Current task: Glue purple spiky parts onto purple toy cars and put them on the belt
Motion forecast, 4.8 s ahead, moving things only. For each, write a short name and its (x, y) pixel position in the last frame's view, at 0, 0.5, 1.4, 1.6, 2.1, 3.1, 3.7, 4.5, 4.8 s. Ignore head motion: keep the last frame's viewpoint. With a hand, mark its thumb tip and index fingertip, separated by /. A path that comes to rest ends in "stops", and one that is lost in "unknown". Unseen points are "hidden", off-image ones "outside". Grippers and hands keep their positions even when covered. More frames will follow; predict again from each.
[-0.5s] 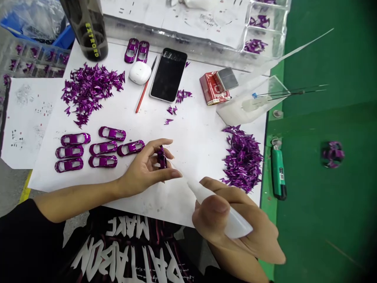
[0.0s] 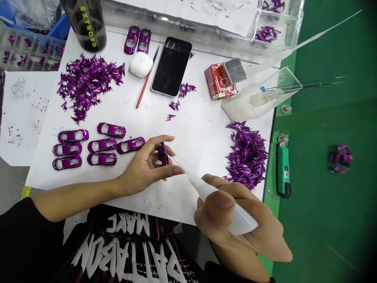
purple toy car: (163, 154) (166, 152) (184, 156) (185, 156) (178, 149) (162, 157) (165, 163) stops
purple spiky part: hidden hidden hidden hidden (168, 122) (168, 161) hidden hidden hidden
left hand: (186, 170)/(173, 139) (178, 165)/(173, 140) (175, 176)/(171, 163) (175, 176)/(168, 164) (168, 164)/(165, 140) (176, 175)/(176, 151) (177, 185)/(174, 145) (160, 171)/(172, 165) (159, 169)/(171, 163)

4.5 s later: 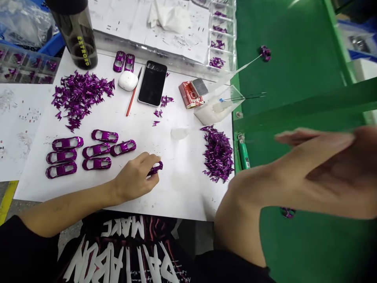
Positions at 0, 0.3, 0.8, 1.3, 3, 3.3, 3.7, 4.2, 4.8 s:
purple toy car: (155, 168) (153, 168) (153, 168) (156, 170) outside outside hidden hidden hidden
purple toy car: (288, 211) (288, 211) (288, 211) (288, 211) (302, 250) (252, 201) (224, 187) (195, 183) (156, 154)
white glue bottle: (179, 134) (179, 134) (179, 134) (179, 134) (179, 134) (179, 134) (179, 134) (179, 134) (199, 141)
left hand: (152, 169)/(162, 162) (151, 168)/(160, 161) (151, 168)/(160, 161) (162, 175)/(169, 165) unknown

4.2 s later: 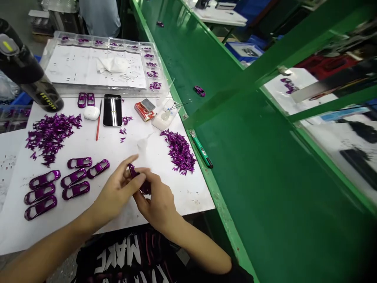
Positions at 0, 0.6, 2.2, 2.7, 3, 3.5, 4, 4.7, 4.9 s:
purple toy car: (139, 179) (118, 166) (118, 165) (119, 169) (119, 171) (118, 171) (115, 166) (114, 165) (115, 168)
white glue bottle: (143, 146) (154, 148) hidden (145, 148) stops
purple spiky part: hidden hidden hidden hidden hidden (163, 139) (122, 162) hidden hidden
left hand: (138, 173)/(133, 154) (132, 167)/(128, 154) (134, 169)/(128, 154) (130, 168)/(127, 158) (130, 169)/(128, 160) (130, 170)/(128, 160) (117, 156)/(122, 153) (117, 157)/(121, 158) (118, 159)/(122, 159)
right hand: (135, 183)/(139, 177) (149, 140)/(145, 142) unknown

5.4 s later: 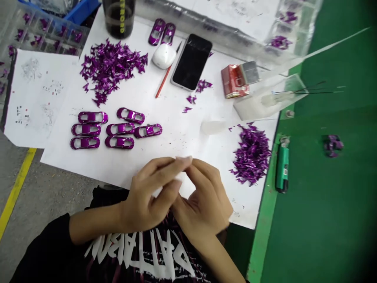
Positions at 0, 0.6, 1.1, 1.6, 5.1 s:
purple toy car: (163, 171) (138, 198) (138, 194) (134, 201) (180, 151)
left hand: (177, 183)/(189, 157) (147, 213)/(147, 202) (144, 215)/(136, 202) (143, 213)/(141, 199) (200, 164)/(190, 157)
right hand: (172, 174)/(180, 159) (137, 199)/(134, 194) (141, 193)/(141, 185) (134, 203)/(133, 193) (129, 101)/(132, 103)

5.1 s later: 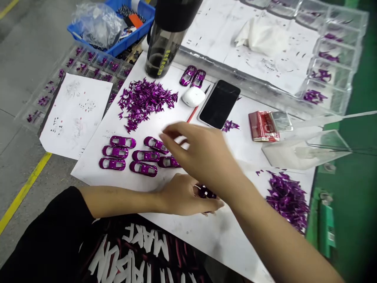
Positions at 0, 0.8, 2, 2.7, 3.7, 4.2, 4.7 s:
purple toy car: (206, 191) (207, 190) (215, 194) (217, 200) (208, 195) stops
thin metal needle: hidden hidden hidden hidden (338, 154) (303, 179) (255, 212)
purple spiky part: hidden (198, 151) (222, 195) hidden hidden hidden hidden
left hand: (229, 212)/(217, 200) (235, 212)/(222, 189) (230, 211)/(226, 186) (221, 214)/(229, 179) (204, 198)/(212, 193) (208, 198)/(215, 191) (203, 196)/(212, 193)
right hand: (163, 139)/(164, 138) (198, 153)/(201, 152) (221, 201)/(222, 191) (218, 203)/(215, 183) (356, 147)/(358, 141) unknown

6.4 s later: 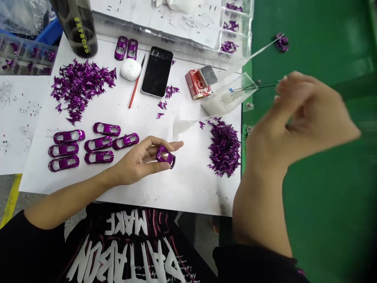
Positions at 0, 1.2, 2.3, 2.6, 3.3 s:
purple toy car: (166, 156) (158, 146) (172, 161) (167, 165) (175, 184)
left hand: (174, 167)/(172, 153) (163, 139)/(159, 141) (167, 164)/(173, 153) (163, 168)/(170, 160) (177, 184)/(161, 186)

